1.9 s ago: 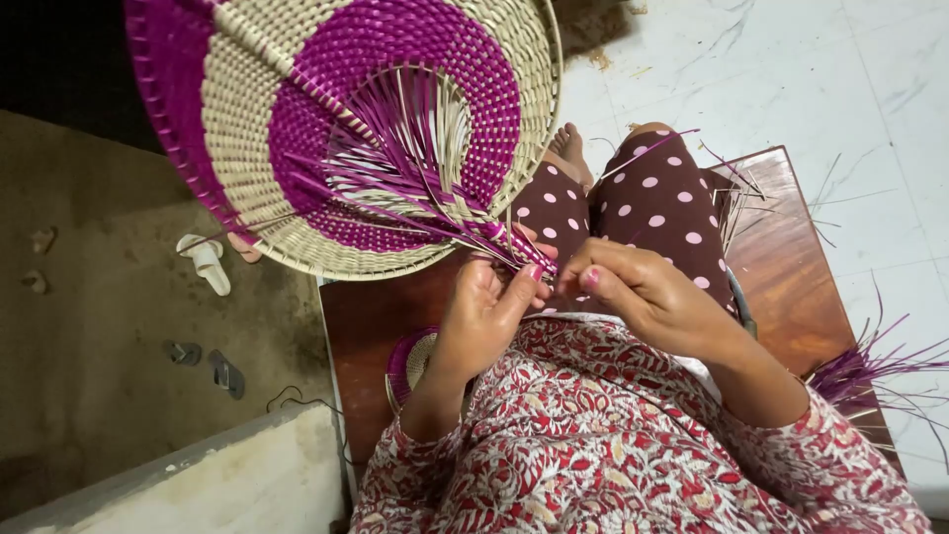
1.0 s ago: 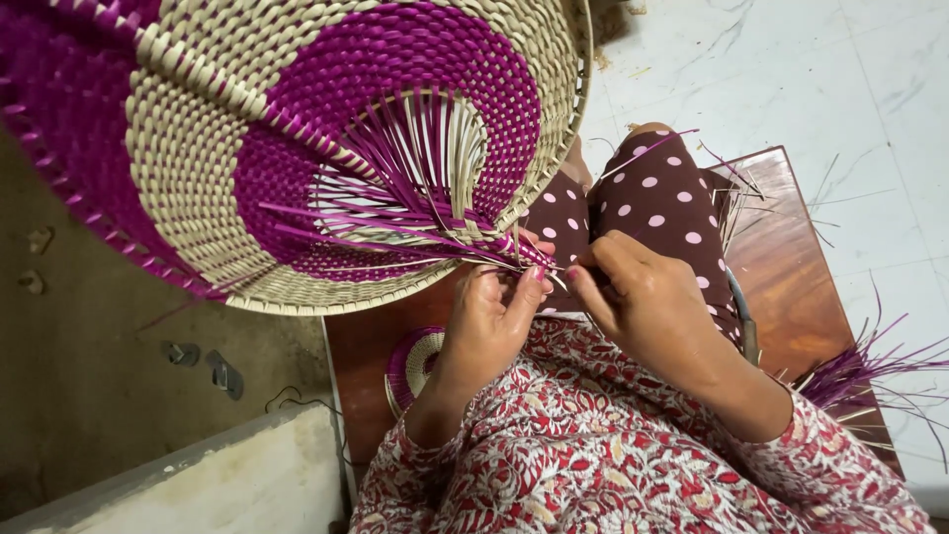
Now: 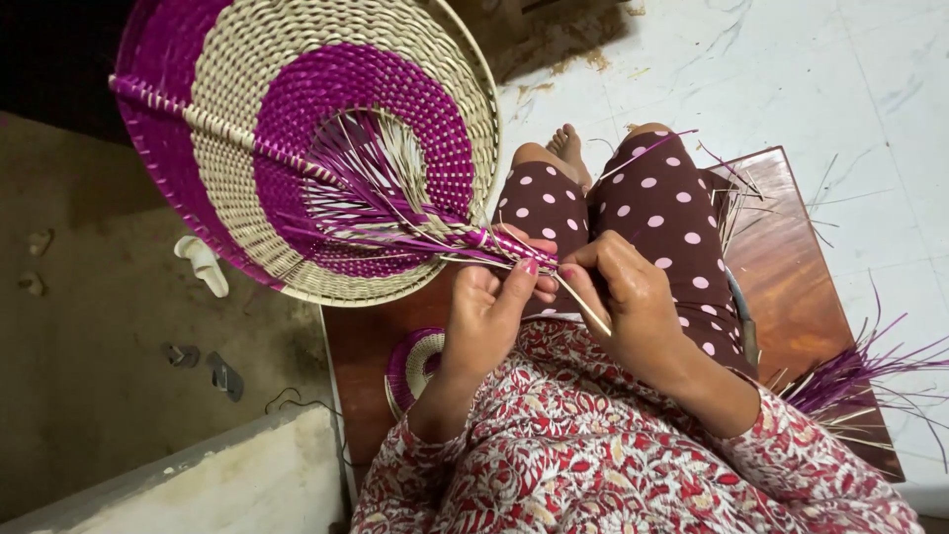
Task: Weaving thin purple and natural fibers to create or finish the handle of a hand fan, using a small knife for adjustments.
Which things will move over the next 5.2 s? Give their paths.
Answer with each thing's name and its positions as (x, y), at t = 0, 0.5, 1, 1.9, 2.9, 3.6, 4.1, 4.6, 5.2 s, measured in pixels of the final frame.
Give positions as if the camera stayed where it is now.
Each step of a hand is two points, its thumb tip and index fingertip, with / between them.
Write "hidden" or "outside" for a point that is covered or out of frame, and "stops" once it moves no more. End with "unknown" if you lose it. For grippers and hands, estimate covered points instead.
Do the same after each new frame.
purple and cream woven hand fan: (334, 156) (326, 157) (319, 164) (332, 150) (302, 161) (296, 177) (326, 177) (392, 112) (471, 103)
left hand: (528, 271)/(533, 251) (535, 282)/(528, 260) (538, 281)/(530, 261) (538, 272)/(532, 247) (539, 293)/(533, 268) (545, 276)/(538, 247) (557, 276)/(554, 252) (539, 272)/(548, 251) (550, 294)/(556, 282)
right hand: (564, 263)/(564, 272) (558, 271)/(561, 276) (565, 265)/(568, 274) (577, 288)/(578, 291) (560, 285)/(566, 290) (559, 279)/(568, 286) (559, 271)/(570, 274) (563, 276)/(567, 276) (566, 275)/(572, 267)

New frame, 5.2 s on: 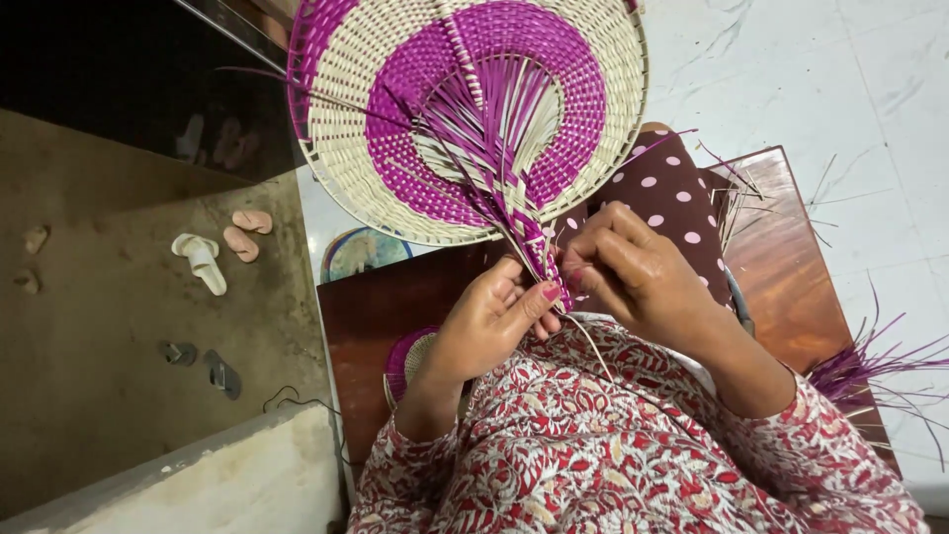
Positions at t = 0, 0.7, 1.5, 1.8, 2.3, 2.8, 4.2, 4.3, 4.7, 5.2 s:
purple and cream woven hand fan: (472, 101) (369, 123) (339, 137) (340, 139) (325, 140) (420, 117) (363, 134) (370, 134) (367, 136) (380, 121)
left hand: (550, 294)/(556, 282) (538, 268)/(549, 257) (527, 278)/(535, 266) (535, 280)/(529, 248) (532, 265)/(522, 231) (547, 292)/(546, 263) (530, 282)/(532, 261) (538, 270)/(540, 239) (537, 271)/(534, 250) (546, 272)/(545, 255)
right hand: (567, 275)/(572, 266) (595, 251)/(586, 267) (575, 275)/(583, 281) (574, 274)/(580, 282) (573, 273)/(579, 278) (557, 259)/(548, 232) (575, 273)/(593, 282) (576, 271)/(591, 280) (596, 245)/(591, 255) (579, 249)/(571, 245)

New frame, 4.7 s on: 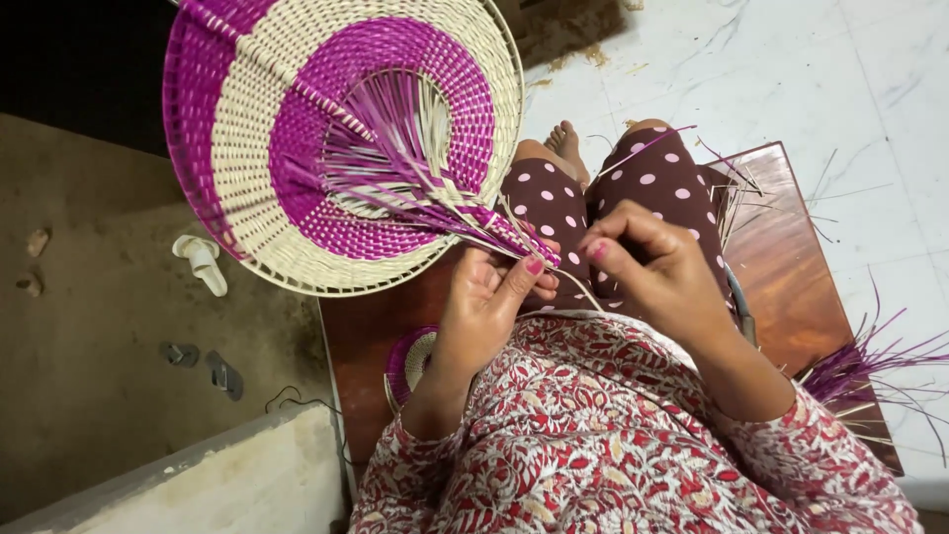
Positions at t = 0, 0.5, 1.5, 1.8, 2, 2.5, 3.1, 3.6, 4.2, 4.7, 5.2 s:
purple and cream woven hand fan: (360, 136) (373, 121) (506, 118) (496, 118) (486, 120) (433, 119) (415, 117) (430, 123) (414, 123) (389, 120) (442, 77)
small dark curved knife: (746, 320) (746, 320) (746, 320) (746, 320) (746, 320) (746, 320) (746, 320) (746, 320) (746, 320) (746, 320) (731, 294)
left hand: (532, 270)/(529, 249) (541, 270)/(540, 253) (565, 304)/(573, 281) (568, 289)/(571, 268) (566, 287)/(570, 264) (554, 274)/(551, 254) (541, 265)/(544, 243) (537, 269)/(546, 234) (540, 262)/(539, 233) (537, 265)/(533, 245) (570, 218)/(571, 192)
right hand: (590, 243)/(585, 254) (573, 247)/(565, 244) (550, 234)/(554, 235) (547, 231)/(549, 233) (575, 213)/(557, 217) (565, 263)/(579, 271) (578, 314)/(583, 305) (576, 310)/(584, 304) (580, 293)/(584, 288) (715, 222)/(725, 219) (724, 315)/(736, 301)

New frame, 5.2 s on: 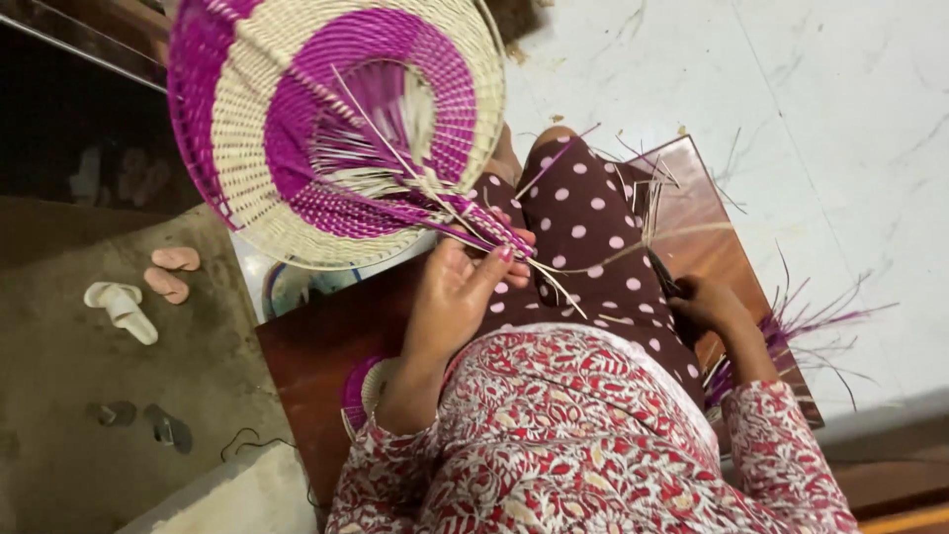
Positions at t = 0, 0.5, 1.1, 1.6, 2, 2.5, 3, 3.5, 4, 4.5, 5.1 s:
purple and cream woven hand fan: (348, 126) (401, 56) outside outside outside outside (440, 10) (351, 25) (343, 24) (316, 55) (301, 63)
small dark curved knife: (667, 285) (736, 237) (600, 190) (582, 152) (574, 174) (578, 192) (596, 195) (687, 208) (689, 259) hidden hidden
left hand: (503, 256)/(501, 227) (529, 214)/(535, 195) (551, 187)/(556, 171) (562, 160)/(561, 146) (570, 163)/(567, 151) (573, 195)/(565, 174) (562, 239)/(556, 216) (512, 204)/(515, 187) (533, 187)/(537, 168) (541, 227)/(542, 210) (543, 214)/(542, 195)
right hand: (664, 306)/(672, 290) (734, 223)/(717, 237) (614, 214)/(615, 206) (598, 151)/(592, 168) (601, 168)/(607, 191) (606, 179)/(614, 214) (605, 174)/(624, 220) (690, 204)/(691, 229) (683, 221)/(694, 239) (592, 182)/(593, 186) (587, 177)/(597, 180)

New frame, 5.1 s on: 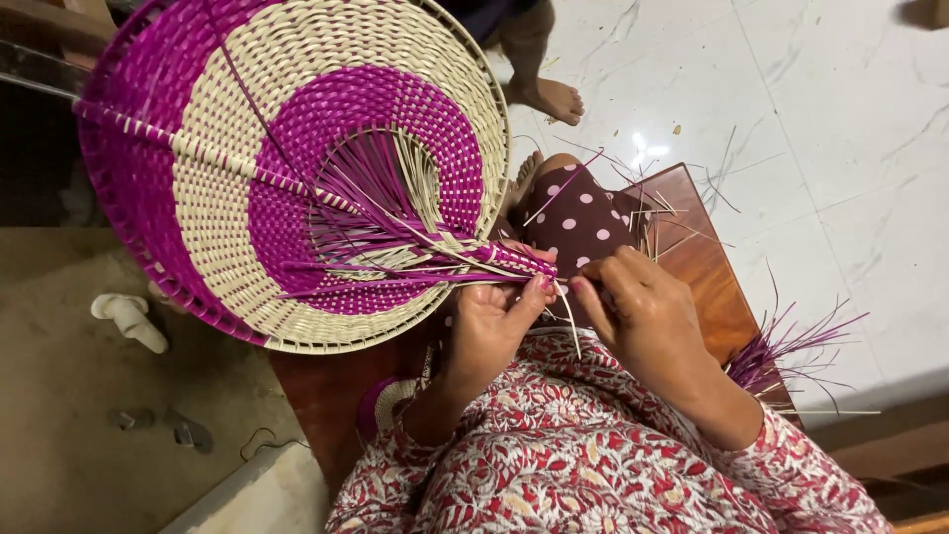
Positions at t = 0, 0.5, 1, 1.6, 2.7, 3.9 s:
purple and cream woven hand fan: (308, 185) (339, 173) (372, 166) (364, 163) (374, 148) (494, 195)
left hand: (539, 302)/(537, 282) (533, 300)/(526, 277) (510, 295)/(505, 273) (522, 277)/(518, 249) (501, 265)/(508, 235) (570, 347)/(568, 341)
right hand: (578, 281)/(588, 281) (564, 280)/(571, 279) (554, 306)/(553, 299) (554, 315)/(547, 312) (569, 252)/(567, 250) (554, 308)/(551, 305)

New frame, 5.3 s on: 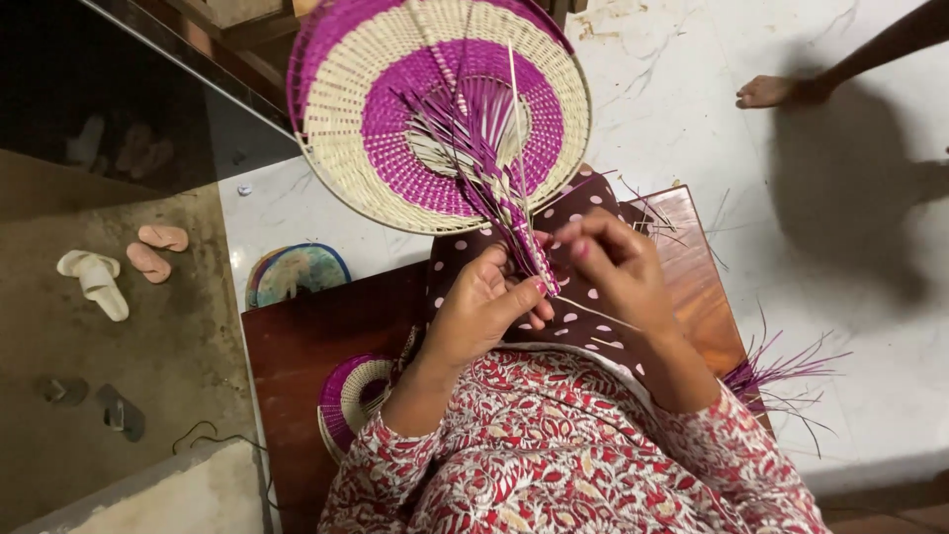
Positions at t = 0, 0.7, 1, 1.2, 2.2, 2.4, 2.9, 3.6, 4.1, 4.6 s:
purple and cream woven hand fan: (445, 122) (389, 119) (390, 127) (390, 129) (461, 128) (455, 129) (450, 148) (387, 132) (403, 122) (451, 115)
small dark curved knife: (671, 313) (671, 313) (671, 313) (671, 313) (671, 313) (671, 313) (671, 313) (671, 313) (676, 310) (640, 281)
left hand: (547, 285)/(544, 259) (537, 278)/(537, 237) (529, 272)/(529, 244) (528, 267)/(529, 237) (538, 271)/(547, 246) (524, 265)/(536, 240) (516, 255)/(532, 230) (513, 259)/(513, 231) (522, 266)/(523, 233) (539, 266)/(549, 241)
right hand: (571, 244)/(554, 238) (571, 300)/(560, 298) (564, 292)/(556, 289) (570, 276)/(559, 279) (567, 236)/(555, 242) (617, 221)/(595, 231) (586, 236)/(575, 240) (672, 271)/(685, 300) (662, 324)/(678, 320) (624, 247)/(611, 245)

